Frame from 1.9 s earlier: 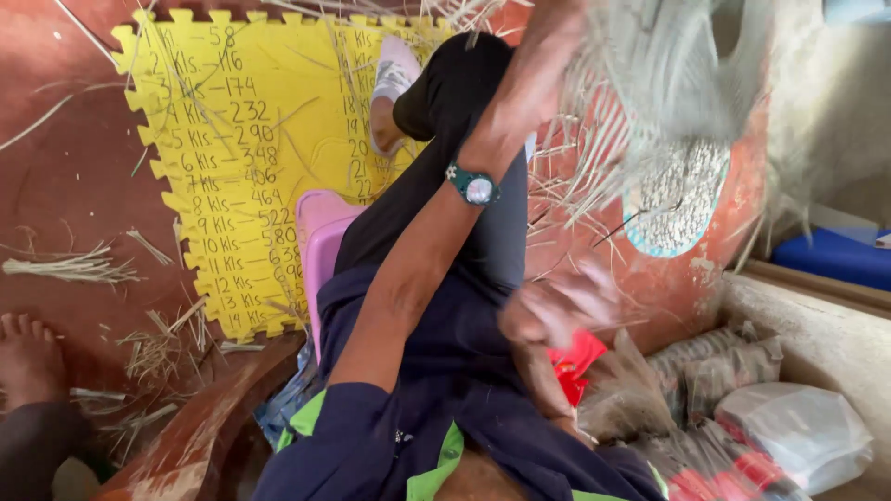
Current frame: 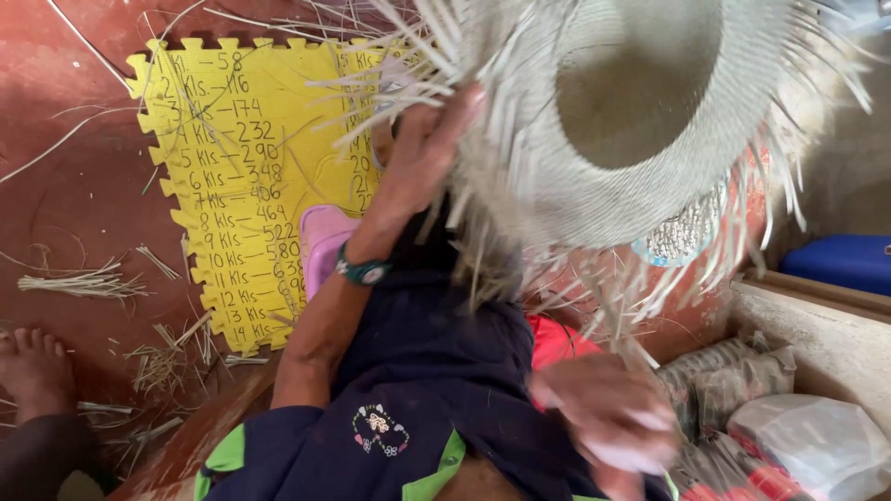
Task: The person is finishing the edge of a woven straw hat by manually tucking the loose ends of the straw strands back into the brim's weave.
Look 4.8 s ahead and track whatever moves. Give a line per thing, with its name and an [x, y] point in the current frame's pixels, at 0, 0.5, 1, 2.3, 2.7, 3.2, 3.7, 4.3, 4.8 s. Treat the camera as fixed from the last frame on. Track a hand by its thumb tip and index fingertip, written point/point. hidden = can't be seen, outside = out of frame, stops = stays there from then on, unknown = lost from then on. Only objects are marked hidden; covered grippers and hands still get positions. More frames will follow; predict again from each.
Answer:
woven straw hat: [638, 90] [611, 133] [603, 128] [619, 133] [618, 136] [618, 134] [610, 135] [631, 151] [630, 144]
left hand: [468, 98]/[438, 154] [441, 136]/[444, 146] [438, 146]/[446, 155] [450, 159]/[449, 180] [451, 149]/[418, 191] [450, 154]/[430, 194] [449, 154]/[424, 197] [468, 231]/[475, 208] [483, 191]/[461, 221]
right hand: [665, 400]/[655, 399] [458, 199]/[506, 127] outside [539, 104]/[564, 90] [545, 122]/[539, 111] [548, 110]/[555, 111] [643, 103]/[632, 106] [608, 158]/[587, 169] [596, 133]/[608, 144]

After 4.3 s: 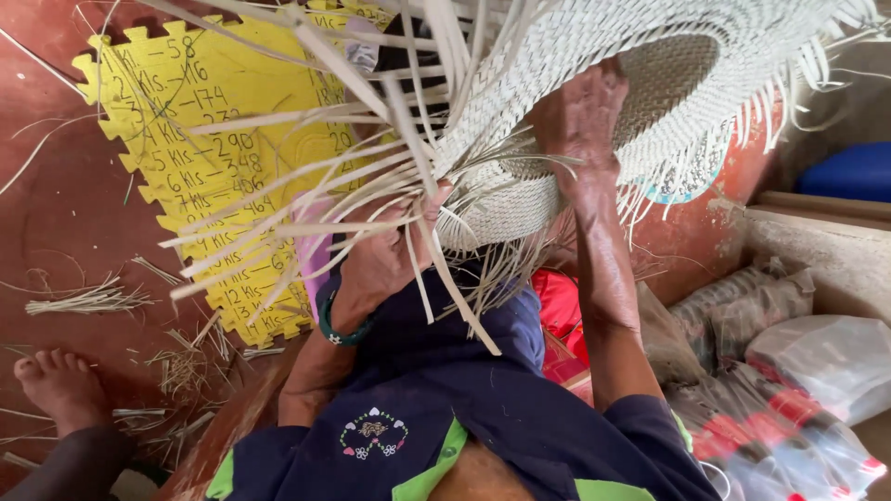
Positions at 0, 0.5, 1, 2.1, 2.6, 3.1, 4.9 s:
woven straw hat: [613, 95] [608, 88] [609, 90] [610, 93] [606, 95] [611, 78] [592, 79]
left hand: [439, 211]/[443, 186] [443, 170]/[426, 204] [450, 175]/[429, 211] [441, 179]/[421, 218] [436, 178]/[436, 189] [438, 163]/[440, 170] [408, 110]/[373, 168]
right hand: [592, 103]/[570, 118] [575, 76]/[588, 89] [564, 102]/[565, 97] [555, 106]/[552, 106] [575, 109]/[586, 94] [630, 74]/[608, 76] [890, 147]/outside

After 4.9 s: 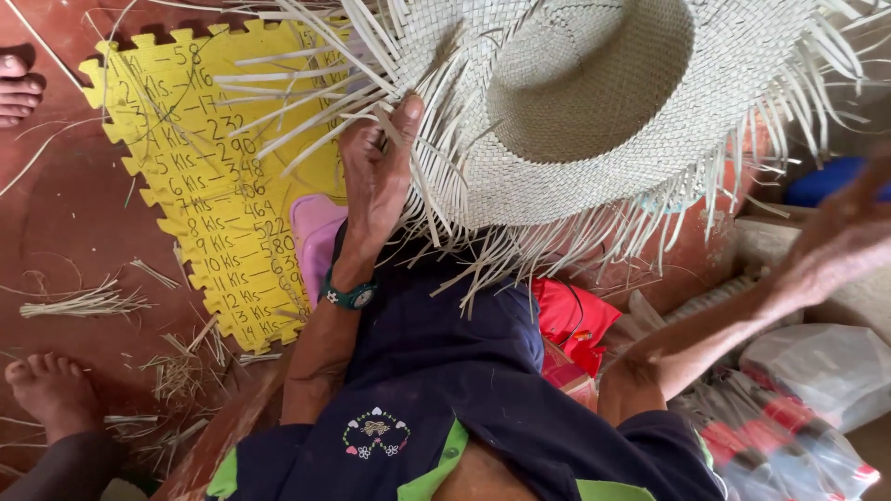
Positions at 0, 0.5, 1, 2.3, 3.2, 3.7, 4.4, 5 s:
woven straw hat: [592, 81] [594, 102] [580, 72] [561, 74] [555, 78] stops
left hand: [416, 109]/[380, 164] [448, 147]/[449, 166] [414, 114]/[423, 123] [413, 128]/[406, 123] [414, 121]/[390, 105] [412, 125]/[404, 123] [397, 120]/[411, 128] [389, 132]/[404, 138]
right hand: [871, 152]/[886, 159] [506, 176]/[504, 148] [501, 115]/[499, 105] [424, 126]/[408, 95] [417, 116]/[403, 93] [423, 105]/[404, 103] [425, 119]/[401, 109] [432, 114]/[392, 116]

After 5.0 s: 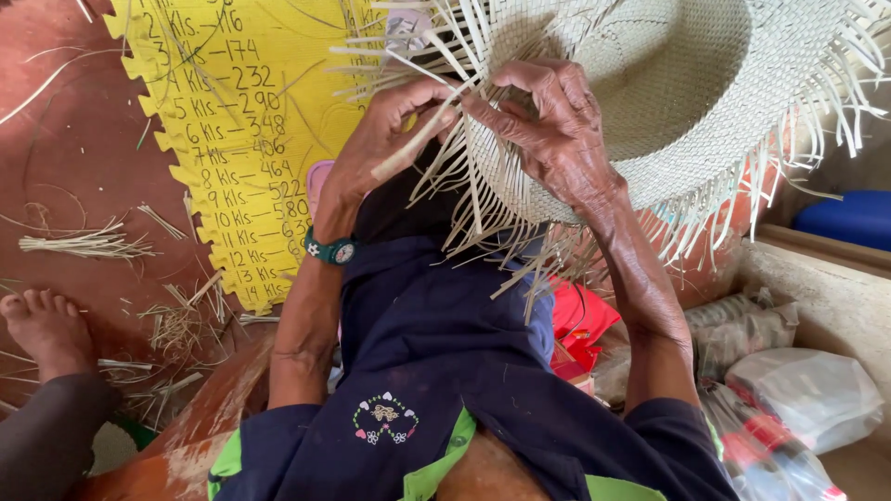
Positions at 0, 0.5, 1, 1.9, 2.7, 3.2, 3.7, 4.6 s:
left hand: [454, 107]/[465, 115] [468, 101]/[464, 102] [478, 100]/[477, 95] [477, 116]/[474, 103] [475, 102]/[434, 32] [475, 102]/[429, 36] [474, 112]/[471, 88] [471, 112]/[476, 79]
right hand: [502, 93]/[466, 90] [514, 90]/[488, 73] [489, 67]/[474, 60] [486, 64]/[493, 68] [464, 80]/[480, 66] [578, 102]/[542, 70] [523, 53]/[528, 60] [490, 119]/[486, 123]

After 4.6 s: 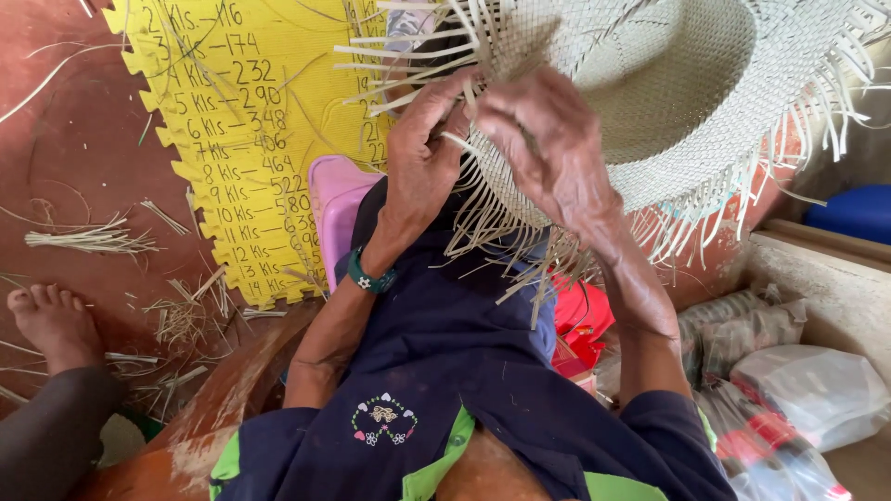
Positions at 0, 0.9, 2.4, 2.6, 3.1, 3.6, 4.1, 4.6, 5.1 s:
left hand: [471, 108]/[475, 74] [468, 115]/[472, 119] [476, 114]/[493, 108] [477, 116]/[491, 110] [484, 106]/[481, 122] [483, 105]/[479, 128] [488, 112]/[495, 107] [486, 114]/[494, 120] [489, 112]/[503, 110]
right hand: [489, 116]/[486, 120] [477, 133]/[489, 126] [488, 91]/[507, 92] [488, 91]/[505, 92] [509, 65]/[525, 85] [527, 90]/[507, 73] [489, 92]/[492, 72] [483, 85]/[489, 85] [520, 85]/[492, 99]

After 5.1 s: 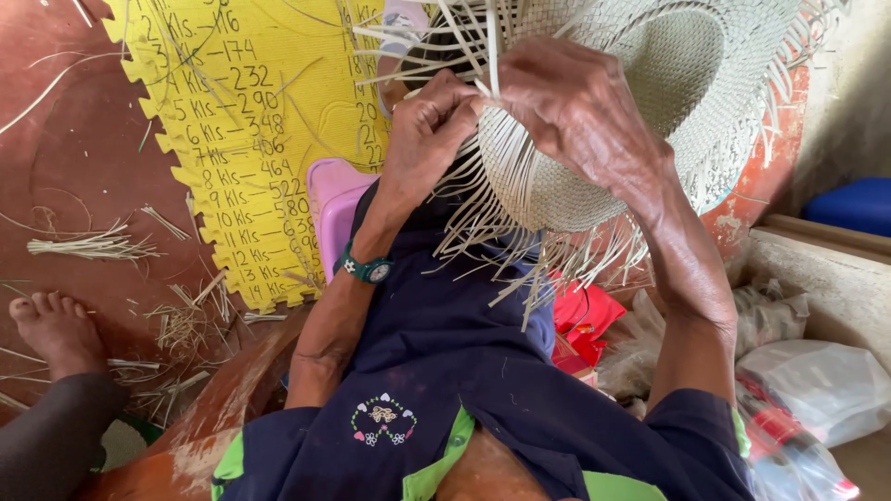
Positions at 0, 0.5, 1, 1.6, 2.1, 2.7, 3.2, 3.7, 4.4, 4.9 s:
woven straw hat: [640, 86] [643, 85] [639, 85] [642, 80] [646, 91] [645, 84] [644, 86] [639, 100] [635, 100] [634, 109]
left hand: [481, 106]/[496, 104] [489, 112]/[499, 98] [485, 104]/[487, 114] [482, 98]/[485, 121] [493, 113]/[473, 141] [488, 121]/[478, 139] [479, 105]/[463, 141] [481, 107]/[484, 127] [487, 124]/[470, 112] [480, 105]/[485, 113]
right hand: [511, 78]/[484, 92] [530, 62]/[483, 78] [495, 80]/[474, 68] [508, 119]/[488, 107] [477, 76]/[480, 69] [473, 89]/[487, 80] [511, 192]/[506, 189] [570, 238]/[556, 236] [496, 120]/[490, 110] [491, 142]/[512, 119]

